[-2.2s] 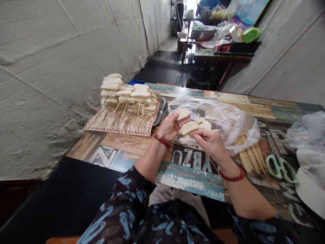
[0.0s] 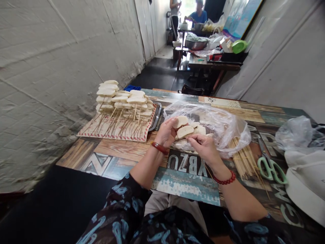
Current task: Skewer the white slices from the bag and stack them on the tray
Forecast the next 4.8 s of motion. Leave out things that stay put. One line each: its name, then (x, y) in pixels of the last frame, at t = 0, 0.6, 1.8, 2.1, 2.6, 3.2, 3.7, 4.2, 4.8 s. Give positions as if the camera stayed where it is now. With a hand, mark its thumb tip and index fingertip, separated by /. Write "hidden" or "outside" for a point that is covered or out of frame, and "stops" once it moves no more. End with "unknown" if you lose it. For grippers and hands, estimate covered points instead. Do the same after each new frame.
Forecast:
bamboo skewer with white slices: (185, 131) (184, 132) (185, 131) (186, 131) (182, 130) (185, 130) (186, 129) (186, 130) (177, 127)
white oval slice: (181, 122) (179, 122) (182, 123) (183, 123) (180, 122) (183, 123) (183, 122) (181, 121) (174, 119)
left hand: (180, 119)/(181, 117) (179, 118)/(181, 119) (182, 120)/(183, 121) (182, 120)/(184, 120) (180, 118)/(182, 119) (181, 118)/(182, 120) (182, 120)/(183, 121) (174, 114)/(181, 117) (175, 116)/(178, 118)

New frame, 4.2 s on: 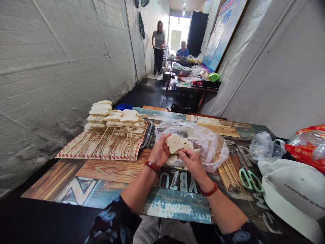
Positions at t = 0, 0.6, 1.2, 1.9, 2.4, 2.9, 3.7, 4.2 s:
bamboo skewer with white slices: (177, 147) (169, 145) (171, 145) (175, 147) (177, 148) (208, 133) (206, 132) (182, 147)
white oval slice: (173, 140) (166, 137) (168, 137) (173, 139) (175, 140) (207, 125) (205, 124) (178, 138)
white oval slice: hidden hidden hidden hidden hidden hidden (184, 136) (166, 133)
left hand: (167, 133)/(172, 135) (167, 134)/(170, 136) (169, 135)/(171, 136) (173, 137)/(175, 138) (174, 136)/(175, 137) (192, 149)/(192, 143) (184, 136)/(181, 132) (166, 132)/(165, 128)
right hand: (179, 152)/(178, 157) (175, 155)/(173, 159) (176, 154)/(175, 159) (178, 154)/(177, 159) (179, 153)/(177, 156) (210, 137)/(204, 139) (208, 139)/(201, 141) (186, 152)/(183, 155)

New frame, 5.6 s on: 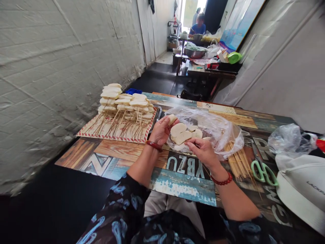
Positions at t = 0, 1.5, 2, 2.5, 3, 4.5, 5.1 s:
left hand: (172, 117)/(172, 117) (176, 119)/(176, 118) (177, 121)/(177, 119) stops

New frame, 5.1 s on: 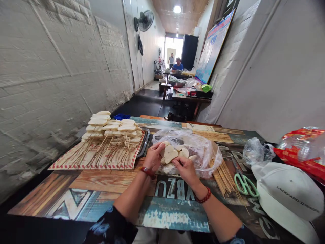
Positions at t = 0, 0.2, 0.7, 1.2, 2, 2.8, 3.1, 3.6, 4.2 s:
bamboo skewer with white slices: (171, 156) (173, 154) (169, 156) (164, 152) (166, 153) (166, 153) (164, 151) (165, 152) (171, 143)
white oval slice: (169, 150) (169, 148) (166, 149) (160, 146) (163, 147) (163, 145) (162, 143) (161, 144) (167, 137)
white oval slice: (165, 144) (166, 142) (162, 143) (157, 141) (159, 141) (157, 140) (156, 139) (157, 139) (163, 131)
left hand: (167, 143)/(167, 142) (166, 141)/(166, 140) (165, 141)/(166, 141) (158, 138)/(159, 137) (161, 139)/(162, 139) (162, 140)/(163, 139) (158, 138)/(161, 137) (159, 139)/(161, 139) (153, 136)/(161, 137)

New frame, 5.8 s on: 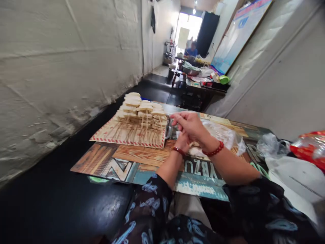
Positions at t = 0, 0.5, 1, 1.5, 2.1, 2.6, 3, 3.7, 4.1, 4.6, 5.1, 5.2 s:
white oval slice: hidden hidden (192, 138) (197, 131) (195, 137) (198, 141) (198, 132) (200, 142) (195, 142) (193, 143) (187, 139) (185, 137)
white oval slice: hidden (212, 140) (212, 140) (212, 140) (212, 140) (212, 140) (207, 142) (207, 141) (205, 140) (210, 138) stops
right hand: (172, 116)/(170, 119) (219, 133)/(214, 135) (213, 142)/(211, 139) (216, 141)/(212, 138) (219, 147)/(219, 151) (214, 141)/(211, 141) (208, 144)/(207, 138) (206, 145)/(206, 140) (207, 145)/(205, 137) (212, 140)/(210, 136) (213, 139)/(209, 134) (214, 137)/(210, 132)

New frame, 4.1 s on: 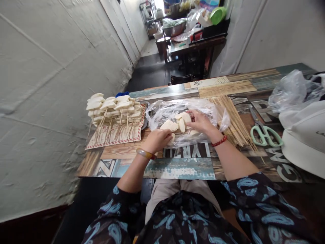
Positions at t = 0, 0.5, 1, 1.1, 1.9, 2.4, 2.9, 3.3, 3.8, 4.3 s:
white oval slice: (168, 126) (169, 127) (165, 124) (162, 123) (162, 113) (166, 115) (165, 113) (164, 116) stops
bare bamboo skewer: hidden hidden hidden hidden (221, 103) (233, 110) (241, 102) (247, 99) (188, 111) (174, 110)
left hand: (171, 136)/(171, 139) (166, 132)/(166, 131) (166, 128)/(161, 123) (165, 126)/(160, 120) (164, 114)/(164, 110) (161, 113)/(164, 112) stops
right hand: (188, 124)/(186, 115) (189, 117)/(188, 113) (187, 117)/(184, 112) (185, 115)/(181, 110) (225, 102)/(223, 98) (236, 114)/(235, 113) (240, 109)/(240, 113) (250, 101)/(243, 101) (187, 117)/(185, 113) (176, 119)/(173, 116)

